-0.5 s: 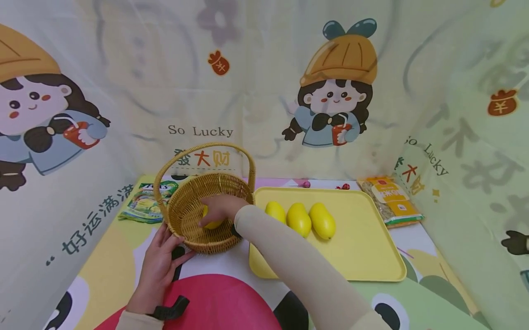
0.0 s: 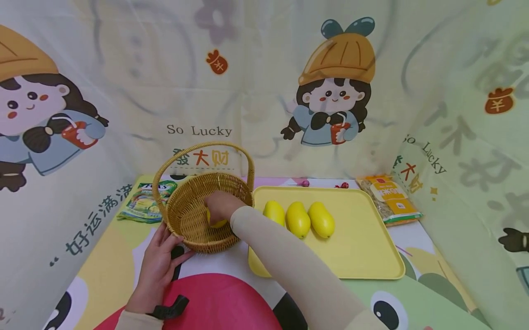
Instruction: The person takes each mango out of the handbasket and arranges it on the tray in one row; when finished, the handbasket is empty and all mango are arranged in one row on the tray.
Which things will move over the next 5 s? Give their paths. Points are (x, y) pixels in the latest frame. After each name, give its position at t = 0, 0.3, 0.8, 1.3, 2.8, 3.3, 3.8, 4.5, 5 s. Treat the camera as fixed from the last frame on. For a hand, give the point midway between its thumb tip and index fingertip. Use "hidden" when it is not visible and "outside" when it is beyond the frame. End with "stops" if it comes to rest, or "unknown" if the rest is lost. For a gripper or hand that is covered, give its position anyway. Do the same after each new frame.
yellow mango: (215, 217) (216, 217) (220, 218) (220, 217) (215, 209) (230, 213) (247, 218) (276, 221) (294, 219)
right hand: (205, 218) (207, 217) (206, 220) (208, 219) (210, 206) (226, 210) (248, 215) (279, 218) (298, 215)

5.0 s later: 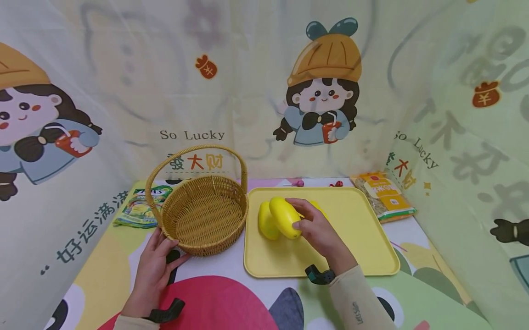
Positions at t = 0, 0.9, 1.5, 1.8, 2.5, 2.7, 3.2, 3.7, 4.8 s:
yellow mango: (285, 218) (311, 214) (324, 211) (331, 209) (338, 211) (340, 212) (340, 214) stops
right hand: (289, 214) (315, 211) (328, 206) (335, 205) (338, 205) (338, 208) (336, 215) (334, 218) (334, 219)

